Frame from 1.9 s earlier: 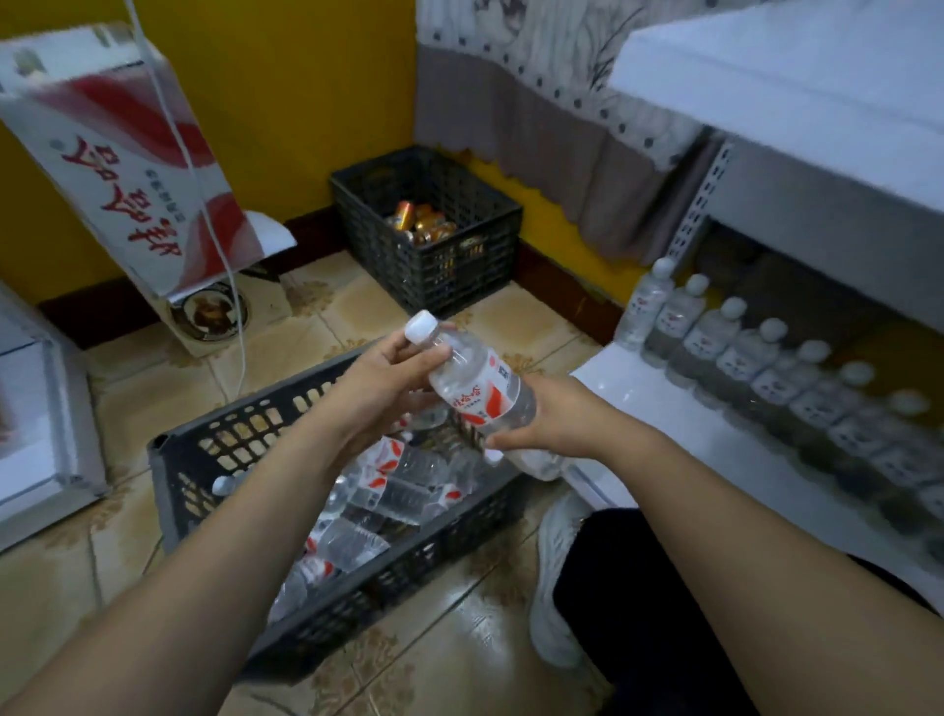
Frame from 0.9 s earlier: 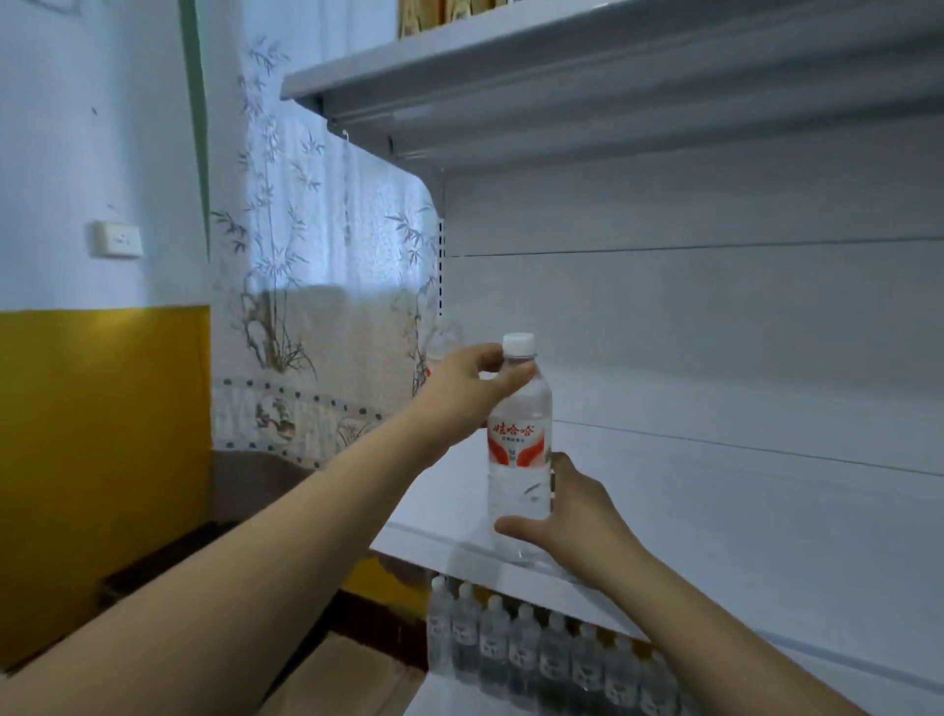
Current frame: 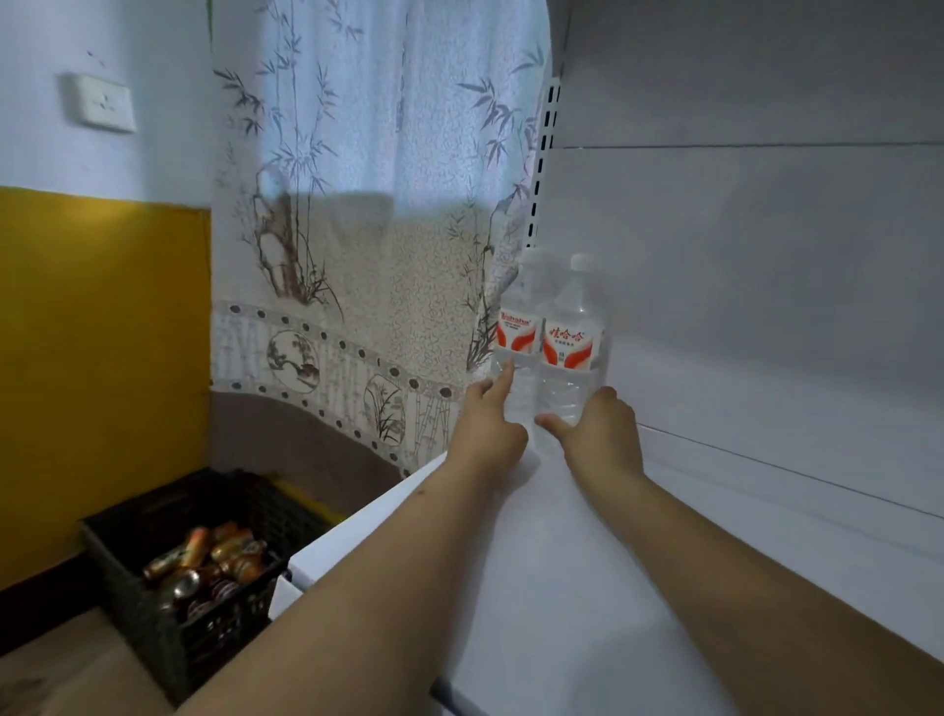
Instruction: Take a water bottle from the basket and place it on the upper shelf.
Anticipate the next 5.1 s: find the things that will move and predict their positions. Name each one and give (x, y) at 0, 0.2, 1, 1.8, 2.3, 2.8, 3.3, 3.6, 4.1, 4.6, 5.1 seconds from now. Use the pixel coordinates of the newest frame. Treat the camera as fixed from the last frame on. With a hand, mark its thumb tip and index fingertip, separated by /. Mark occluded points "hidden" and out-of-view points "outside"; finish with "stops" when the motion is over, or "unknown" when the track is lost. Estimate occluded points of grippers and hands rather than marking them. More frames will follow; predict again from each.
left hand: (509, 434)/(507, 365) (507, 432)/(504, 364) (471, 464)/(481, 400) outside outside outside outside outside outside outside outside
right hand: (534, 416)/(581, 405) (528, 408)/(559, 404) (545, 344)/(583, 346) outside outside outside outside outside outside outside (447, 703)/(474, 700)

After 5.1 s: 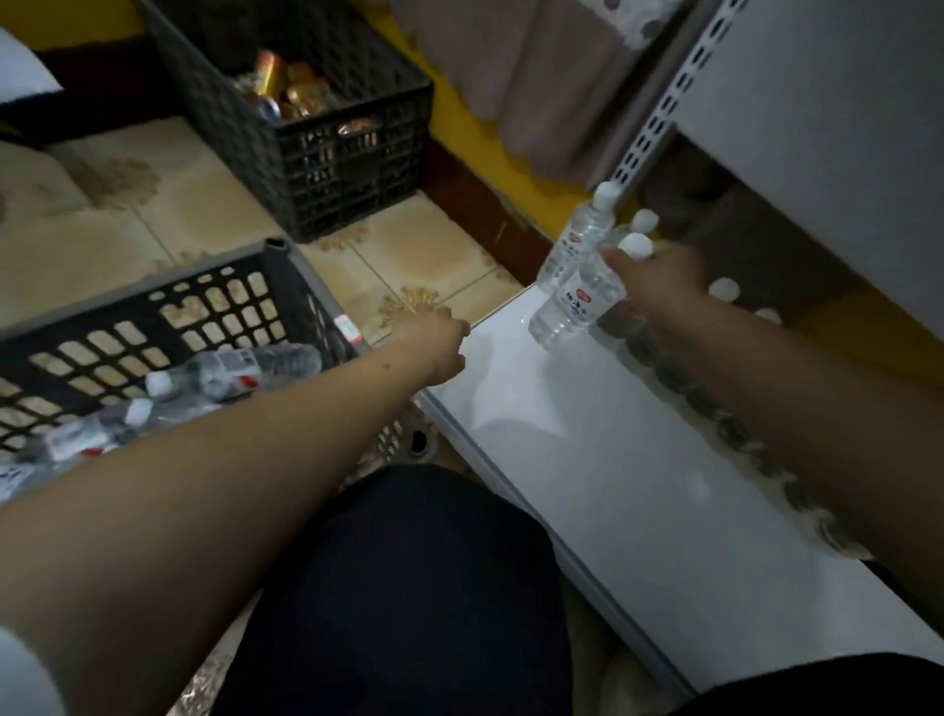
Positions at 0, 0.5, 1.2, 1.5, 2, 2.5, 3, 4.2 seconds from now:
white-label water bottle: (586, 295) (554, 262) stops
white-label water bottle: (26, 501) (26, 501) (26, 501) (26, 501) (31, 502) (88, 481) (90, 400) outside
left hand: (465, 354)/(465, 326) (442, 357)/(454, 331) (331, 344)/(343, 318) (72, 543)/(77, 520) (37, 494)/(66, 515) (65, 463)/(99, 475) (15, 377)/(94, 367) outside
right hand: (599, 239)/(615, 255) (559, 212)/(591, 220) (485, 241)/(517, 196) (228, 405)/(220, 343) (178, 559)/(199, 514) (165, 512)/(198, 472) (69, 487)/(150, 445) outside

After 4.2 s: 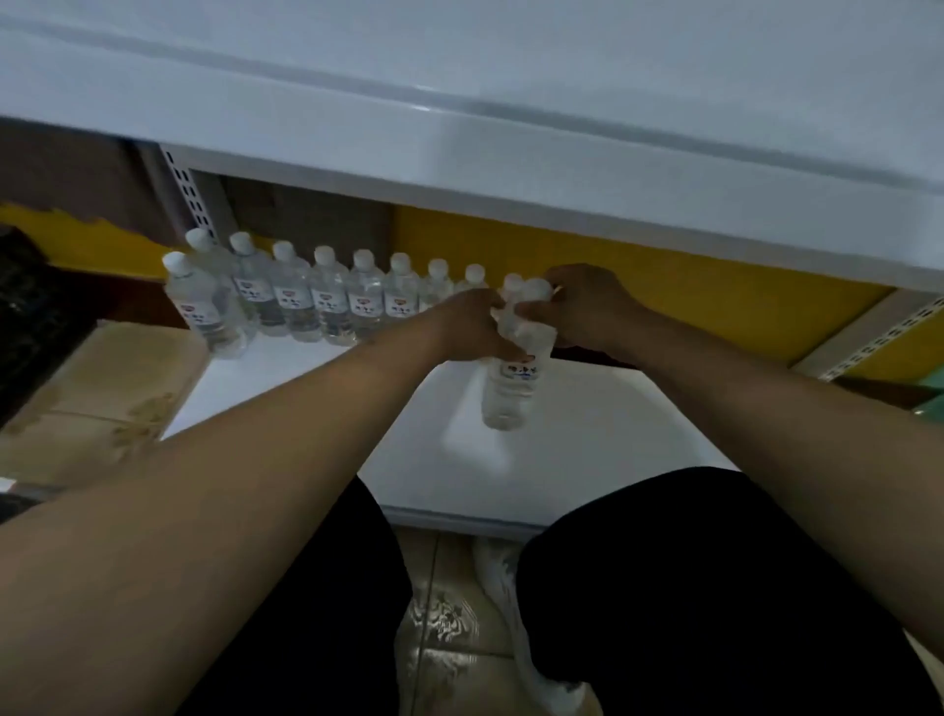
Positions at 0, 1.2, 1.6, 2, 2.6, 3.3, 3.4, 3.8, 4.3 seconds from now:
white-label water bottle: (518, 359) (568, 327) (568, 329) (556, 333) hidden hidden hidden hidden hidden
left hand: (529, 353)/(514, 320) (506, 363)/(498, 355) (507, 358)/(499, 342) (518, 332)/(506, 304) outside outside outside outside unknown
right hand: (508, 306)/(529, 300) (573, 306)/(593, 299) (564, 307)/(592, 305) (526, 249)/(560, 244) outside outside outside outside unknown

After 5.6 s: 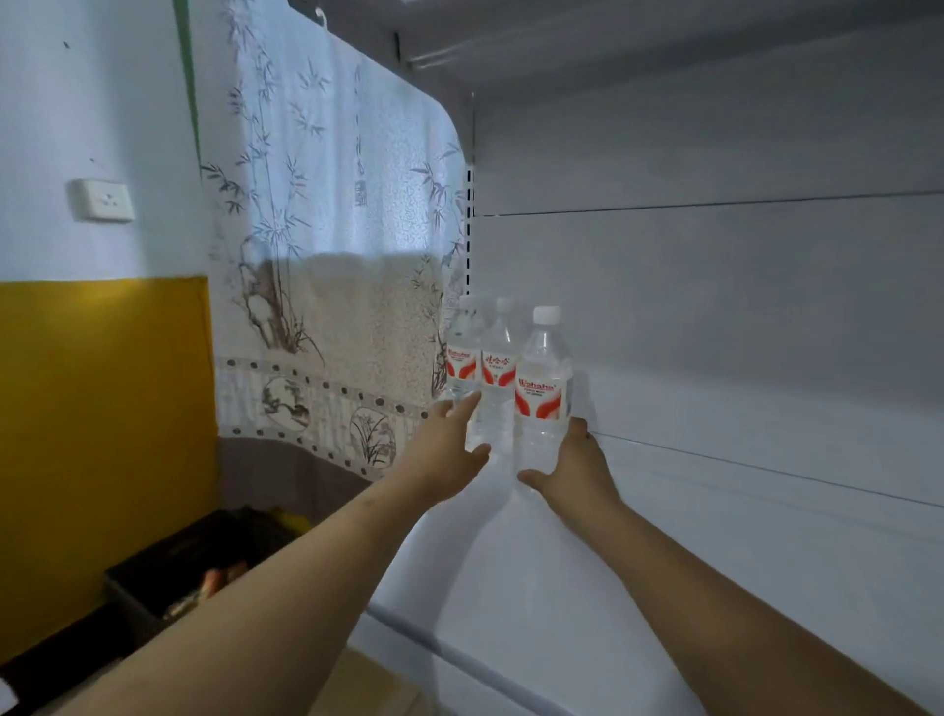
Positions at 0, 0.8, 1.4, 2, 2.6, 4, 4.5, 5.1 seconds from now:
red-label water bottle: (541, 399) (548, 378) stops
red-label water bottle: outside outside outside outside outside (523, 493) (575, 437) (586, 389)
left hand: (492, 441)/(477, 385) (481, 470)/(475, 415) outside outside outside (554, 654)/(503, 520) (581, 528)/(560, 476) (546, 477)/(537, 425)
right hand: (513, 473)/(557, 426) (542, 414)/(561, 428) (51, 693)/(133, 606) outside outside (484, 530)/(533, 463) (543, 490)/(586, 432) (564, 428)/(602, 407)

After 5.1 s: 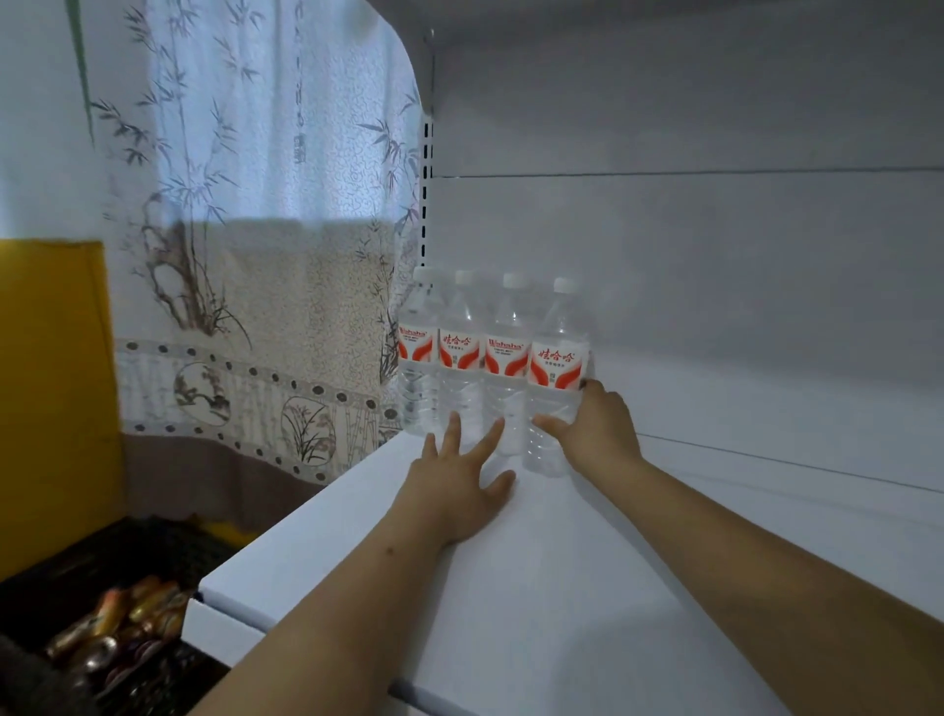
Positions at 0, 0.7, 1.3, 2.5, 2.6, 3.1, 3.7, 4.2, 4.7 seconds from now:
red-label water bottle: outside outside outside outside outside outside outside outside (668, 583)
left hand: (514, 470)/(503, 412) (515, 472)/(506, 425) (482, 488)/(465, 438) outside outside outside outside outside (903, 381)/(702, 373)
right hand: (532, 415)/(571, 393) (537, 431)/(580, 393) (495, 364)/(533, 358) outside outside outside outside unknown

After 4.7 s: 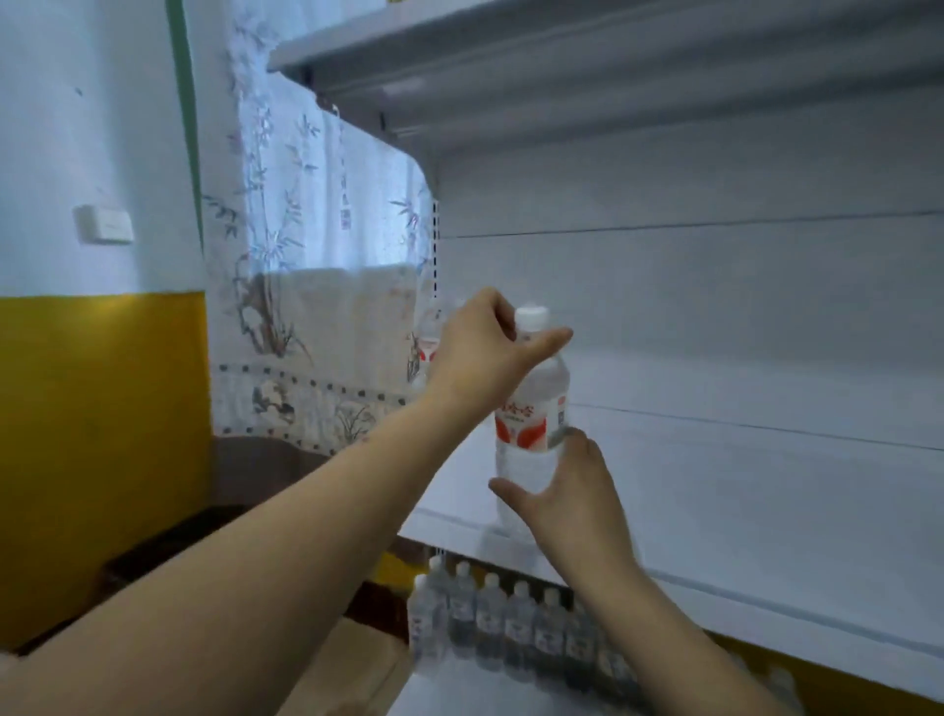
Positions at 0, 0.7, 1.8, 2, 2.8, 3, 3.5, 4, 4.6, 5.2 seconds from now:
red-label water bottle: (529, 421) (579, 376) (562, 371) stops
red-label water bottle: outside outside outside outside outside outside outside (217, 653) (573, 417) (614, 390)
left hand: (571, 326)/(519, 329) (524, 425)/(522, 382) (483, 423)/(484, 413) (370, 581)/(380, 593) outside outside outside (160, 567)/(173, 554) (581, 326)/(586, 303) (627, 386)/(633, 300)
right hand: (487, 472)/(550, 422) (546, 412)/(586, 394) (473, 348)/(501, 350) (339, 418)/(353, 415) outside outside outside outside/(235, 688) (548, 487)/(574, 440) (580, 443)/(609, 423)

